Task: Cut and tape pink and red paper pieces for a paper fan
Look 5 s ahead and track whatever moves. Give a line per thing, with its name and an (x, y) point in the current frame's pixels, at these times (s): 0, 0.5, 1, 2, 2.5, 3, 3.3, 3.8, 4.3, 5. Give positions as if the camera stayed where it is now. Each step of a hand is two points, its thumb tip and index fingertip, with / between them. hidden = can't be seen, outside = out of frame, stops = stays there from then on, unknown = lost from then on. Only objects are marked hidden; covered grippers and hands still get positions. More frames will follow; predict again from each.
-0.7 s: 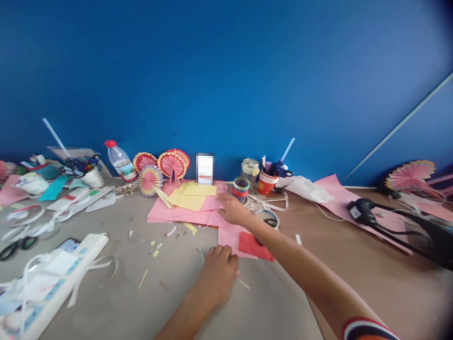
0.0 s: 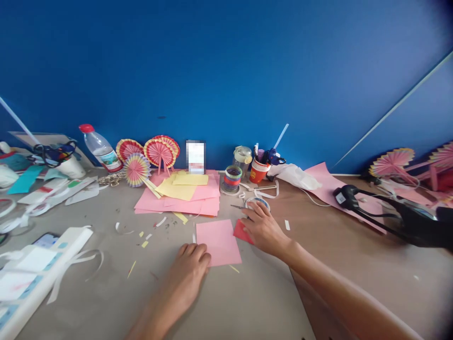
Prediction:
small pink paper sheet: (218, 242) (218, 247) (215, 247) (214, 239) (215, 235) (217, 234) (218, 232) (221, 239) (220, 240) (223, 234)
left hand: (202, 266)/(209, 269) (193, 273)/(197, 275) (191, 255)/(185, 236) (202, 259)/(206, 265) (202, 260)/(206, 268) (199, 258)/(203, 265) (200, 258)/(204, 263) (200, 269)/(205, 273) (203, 270)/(209, 275) (205, 263)/(208, 269)
right hand: (245, 227)/(240, 227) (232, 277)/(222, 256) (232, 276)/(221, 255) (227, 274)/(223, 254) (230, 259)/(227, 264) (232, 258)/(230, 264) (234, 257)/(229, 261) (240, 268)/(235, 273) (240, 269)/(236, 276) (240, 262)/(238, 272)

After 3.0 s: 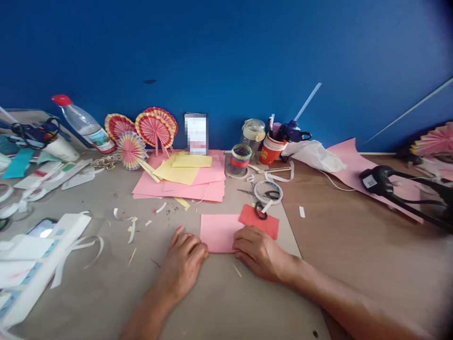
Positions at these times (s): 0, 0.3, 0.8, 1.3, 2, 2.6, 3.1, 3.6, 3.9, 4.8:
left hand: (202, 248)/(207, 255) (203, 249)/(207, 253) (203, 260)/(209, 263) (206, 261)/(213, 265) (209, 254)/(212, 259) (208, 252)/(212, 258) (206, 253)/(209, 258) (201, 252)/(206, 255) (202, 251)/(207, 256) (208, 264)/(225, 259)
right hand: (239, 249)/(236, 254) (241, 248)/(236, 251) (247, 259)/(241, 264) (248, 260)/(243, 267) (248, 253)/(245, 263) (248, 252)/(247, 261) (250, 255)/(247, 255) (252, 252)/(247, 259) (238, 263)/(228, 258) (240, 260)/(235, 260)

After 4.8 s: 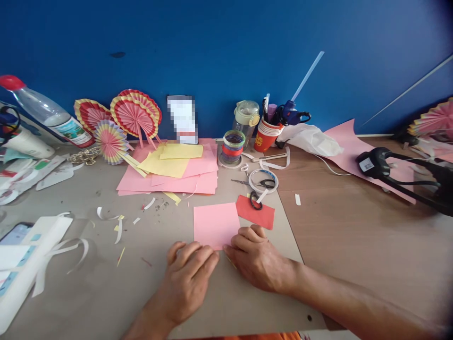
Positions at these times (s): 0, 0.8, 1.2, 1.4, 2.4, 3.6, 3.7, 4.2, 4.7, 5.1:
left hand: (199, 261)/(217, 254) (205, 255)/(218, 252) (204, 253)/(214, 253) (203, 253)/(212, 254) (196, 246)/(201, 251) (197, 244)/(198, 249) (197, 245)/(201, 248) (205, 254)/(225, 247) (205, 253)/(219, 245) (210, 253)/(213, 260)

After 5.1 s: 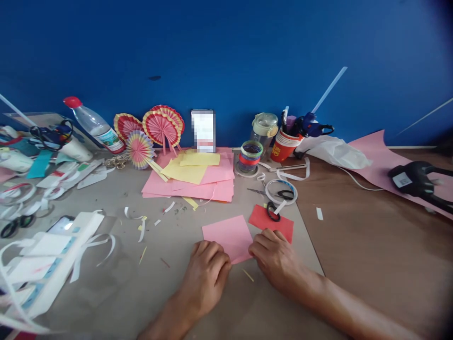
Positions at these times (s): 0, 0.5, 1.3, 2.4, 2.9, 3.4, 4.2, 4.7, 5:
left hand: (227, 261)/(230, 268) (220, 258)/(219, 270) (209, 259)/(218, 261) (206, 262)/(226, 266) (209, 262)/(226, 266) (205, 262)/(226, 266) (221, 269)/(228, 265) (219, 262)/(222, 267) (218, 261)/(223, 265)
right hand: (258, 253)/(255, 260) (259, 252)/(256, 259) (261, 252)/(256, 259) (260, 251)/(255, 258) (243, 269)/(231, 264) (270, 264)/(256, 261) (248, 259)/(250, 265) stops

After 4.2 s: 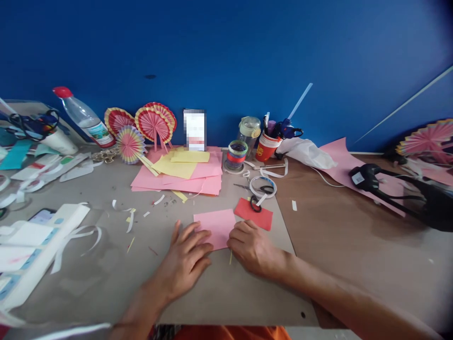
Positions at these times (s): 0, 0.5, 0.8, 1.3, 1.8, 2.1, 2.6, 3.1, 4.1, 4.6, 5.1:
left hand: (207, 253)/(214, 250) (205, 247)/(208, 252) (204, 247)/(209, 250) (202, 241)/(207, 245) (205, 239)/(208, 244) (203, 240)/(210, 244) (204, 246)/(214, 246) (198, 244)/(207, 246) (211, 249)/(224, 244) (197, 243)/(206, 249) (207, 248)/(213, 247)
right hand: (232, 244)/(234, 250) (233, 242)/(235, 250) (234, 243)/(235, 252) (234, 236)/(234, 244) (233, 235)/(234, 240) (234, 240)/(234, 244) (240, 241)/(237, 245) (240, 240)/(238, 244) (238, 237)/(236, 245) (240, 235)/(235, 246) unknown

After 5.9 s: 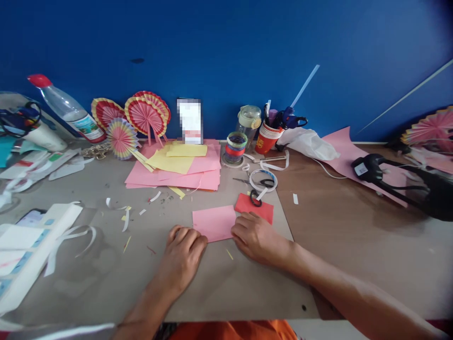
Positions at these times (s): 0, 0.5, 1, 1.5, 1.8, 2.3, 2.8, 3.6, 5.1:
small pink paper sheet: (214, 223) (214, 223) (214, 222) (213, 223) (214, 224) (214, 225) (215, 224) (217, 241) (204, 218)
left hand: (200, 241)/(207, 245) (199, 238)/(205, 241) (201, 234)/(202, 238) (202, 241)/(211, 241) (204, 243)/(211, 243) (193, 241)/(200, 248) (183, 234)/(193, 229) (207, 258)/(211, 248) (191, 237)/(199, 224)
right hand: (235, 236)/(238, 240) (235, 230)/(238, 237) (235, 228)/(236, 231) (233, 236)/(235, 240) (236, 235)/(238, 242) (238, 234)/(236, 241) (237, 236)/(237, 243) (229, 231)/(215, 224) (219, 242)/(213, 220)

